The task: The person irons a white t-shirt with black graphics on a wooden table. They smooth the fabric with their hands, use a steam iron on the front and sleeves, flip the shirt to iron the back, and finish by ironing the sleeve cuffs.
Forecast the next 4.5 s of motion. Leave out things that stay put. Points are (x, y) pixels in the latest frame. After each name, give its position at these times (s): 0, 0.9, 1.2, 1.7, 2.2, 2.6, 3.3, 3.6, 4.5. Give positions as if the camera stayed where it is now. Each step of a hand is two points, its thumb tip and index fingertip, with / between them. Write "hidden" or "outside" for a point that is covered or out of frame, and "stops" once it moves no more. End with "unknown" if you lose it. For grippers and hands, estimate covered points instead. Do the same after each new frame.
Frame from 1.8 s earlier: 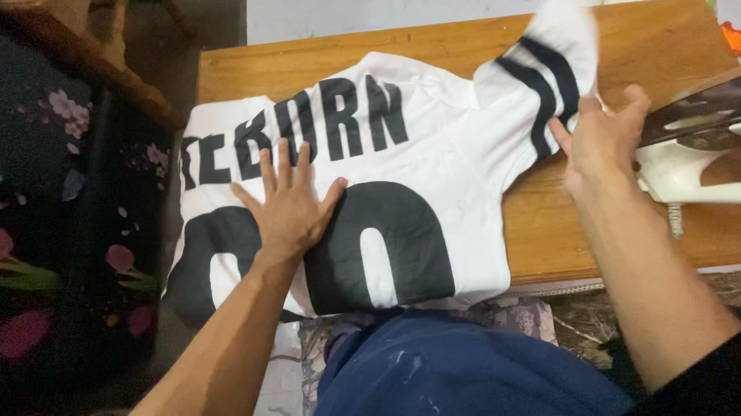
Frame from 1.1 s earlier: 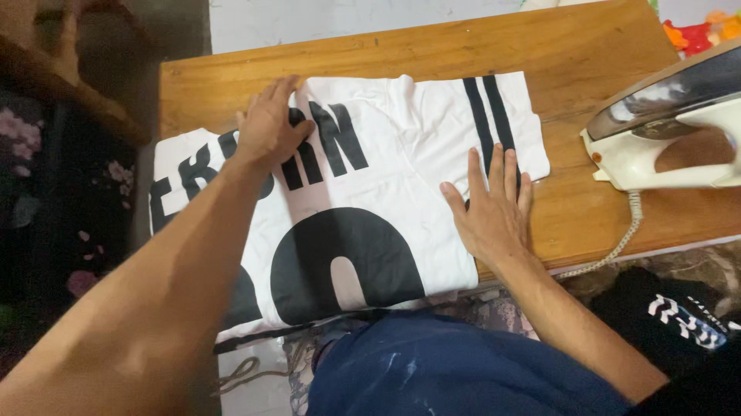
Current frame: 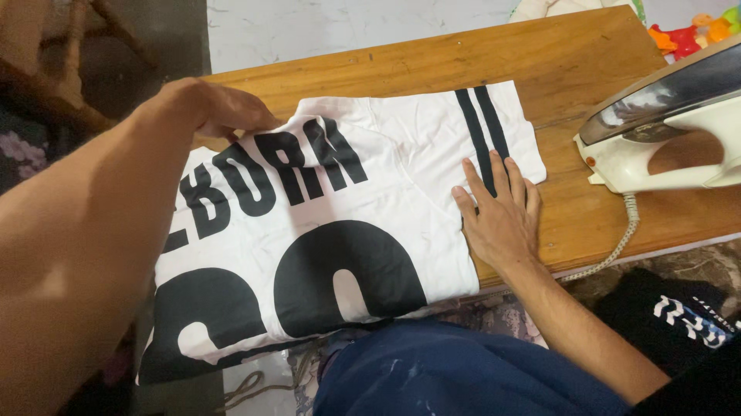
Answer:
white t-shirt with black graphics: (324, 214) (325, 214) (332, 214) (306, 234) stops
cream electric iron: (665, 131) (665, 131) (665, 131) (665, 131) (665, 131) (665, 131) (611, 192) (498, 216) (433, 172)
left hand: (282, 117)/(281, 131) (323, 170)/(283, 135) (321, 170)/(277, 139) (340, 169)/(298, 125) (334, 166)/(290, 127) (400, 205)/(360, 155) (404, 200)/(386, 159) (399, 196)/(384, 157) (307, 185)/(265, 156)
right hand: (458, 194)/(466, 162) (457, 159)/(471, 147) (445, 144)/(460, 111) (456, 208)/(479, 167) (490, 224)/(523, 201) (688, 225)/outside (622, 132)/(628, 160) (470, 150)/(492, 190) (401, 100)/(424, 140)

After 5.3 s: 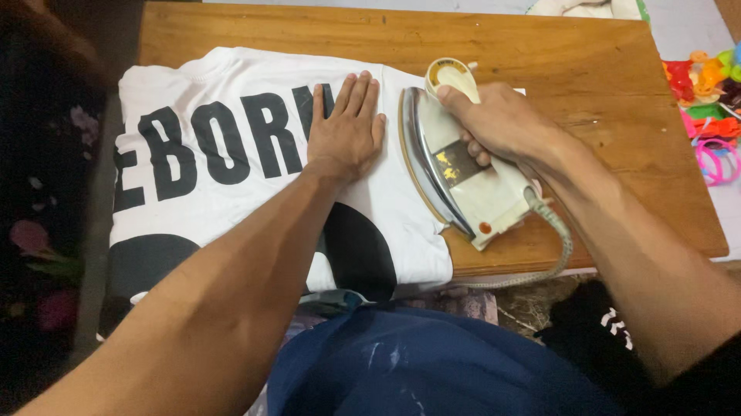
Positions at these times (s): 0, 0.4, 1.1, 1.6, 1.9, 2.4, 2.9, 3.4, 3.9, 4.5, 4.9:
cream electric iron: (461, 159) (460, 159) (465, 147) (470, 129) (485, 106) (549, 180) (537, 155) (575, 133) (604, 117) (667, 122) (685, 155)
right hand: (442, 90)/(465, 136) (444, 88)/(459, 135) (440, 76)/(463, 119) (448, 54)/(470, 99) (474, 27)/(489, 73) (551, 102)/(552, 149) (543, 77)/(542, 131) (588, 57)/(592, 113) (651, 38)/(636, 85) (710, 114)/(677, 136) (691, 187)/(672, 198)

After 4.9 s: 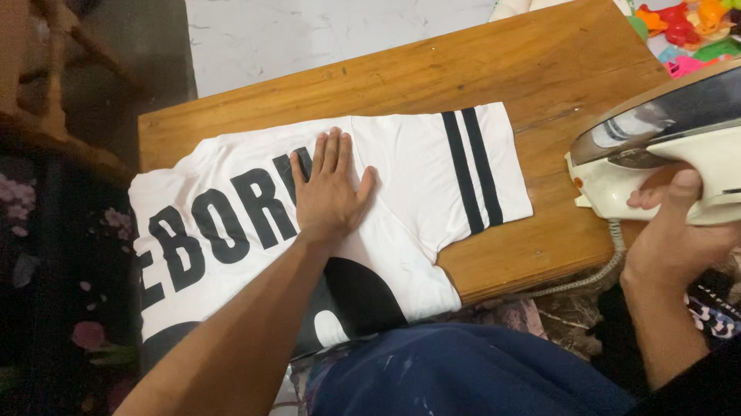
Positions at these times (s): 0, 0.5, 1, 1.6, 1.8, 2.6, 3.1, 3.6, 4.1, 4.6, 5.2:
white t-shirt with black graphics: (287, 233) (287, 233) (287, 233) (327, 250) (324, 248) (224, 210) (271, 213) (281, 226) (269, 238) stops
cream electric iron: (658, 150) (664, 159) (629, 180) stops
left hand: (371, 172)/(342, 133) (359, 169)/(338, 134) (230, 197)/(181, 165) (201, 198)/(199, 192) (197, 184)/(207, 177) (170, 163)/(160, 166) (189, 280)/(180, 266) (228, 355)/(212, 334) (361, 250)/(322, 210) (372, 287)/(328, 237) (407, 247)/(378, 199)
right hand: (684, 171)/(670, 184) (632, 208)/(687, 199) (484, 199)/(487, 181) (466, 156)/(472, 150) (461, 135)/(471, 117) outside (500, 152)/(492, 134) (517, 205)/(501, 197) (426, 191)/(436, 154) (447, 199)/(463, 160) (600, 237)/(638, 241)

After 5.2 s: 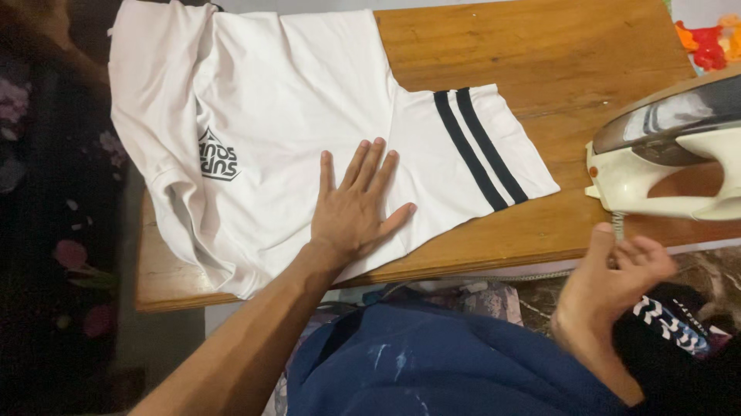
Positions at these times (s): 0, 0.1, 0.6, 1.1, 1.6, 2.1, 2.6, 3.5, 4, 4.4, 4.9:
cream electric iron: (667, 153) (667, 153) (642, 154) (434, 192) (428, 176) (433, 200) (436, 186) (461, 197) (510, 164) (584, 156) (641, 103)
left hand: (411, 207)/(389, 154) (413, 208)/(390, 154) (401, 195)/(388, 151) (379, 192)/(378, 154) (379, 193)/(377, 155) (380, 192)/(376, 154) (386, 198)/(375, 155) stops
right hand: (607, 223)/(643, 232) (639, 227)/(704, 232) (690, 98)/(674, 118) (438, 118)/(448, 145) (429, 101)/(437, 141) (429, 128)/(439, 167) (422, 116)/(442, 161) (447, 135)/(470, 178) (516, 93)/(525, 140) (604, 83)/(607, 118) (680, 11)/(684, 70)

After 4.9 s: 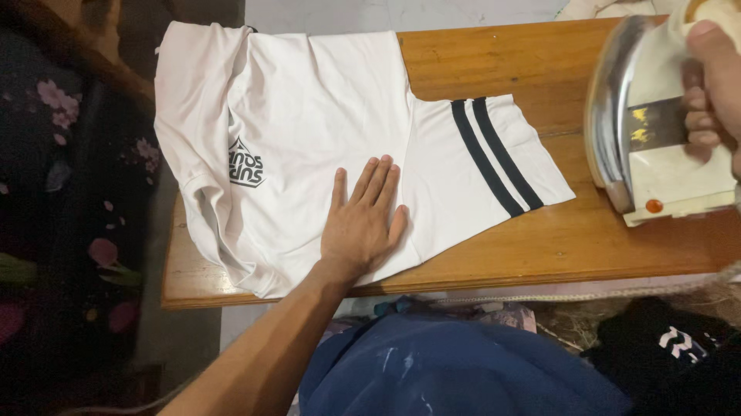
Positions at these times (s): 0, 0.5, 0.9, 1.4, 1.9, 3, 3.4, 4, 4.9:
cream electric iron: (658, 124) (471, 190) (456, 166) (455, 167) (462, 219) (455, 219) (448, 189) (463, 243) (436, 173)
right hand: (699, 34)/(703, 92) (456, 117)/(478, 165) (439, 93)/(456, 139) (439, 91)/(453, 137) (447, 151)/(463, 201) (437, 151)/(462, 207) (431, 117)/(453, 168) (445, 175)/(464, 228) (433, 98)/(437, 126)

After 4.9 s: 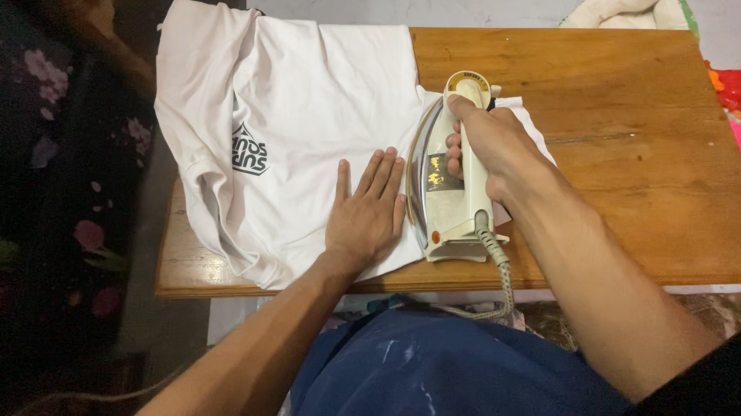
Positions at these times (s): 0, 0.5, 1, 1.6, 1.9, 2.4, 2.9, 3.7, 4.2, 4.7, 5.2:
cream electric iron: (452, 171) (469, 175) (470, 180) (541, 176) (596, 170) (585, 151) (580, 144) (667, 128) (683, 132) (694, 153) (703, 168)
right hand: (454, 98)/(456, 125) (454, 106)/(473, 144) (456, 112)/(472, 150) (530, 94)/(553, 138) (582, 100)/(606, 143) (569, 84)/(590, 125) (562, 76)/(584, 120) (728, 81)/(707, 112) (738, 136)/(727, 148) (719, 155)/(713, 161) (695, 180)/(683, 190)

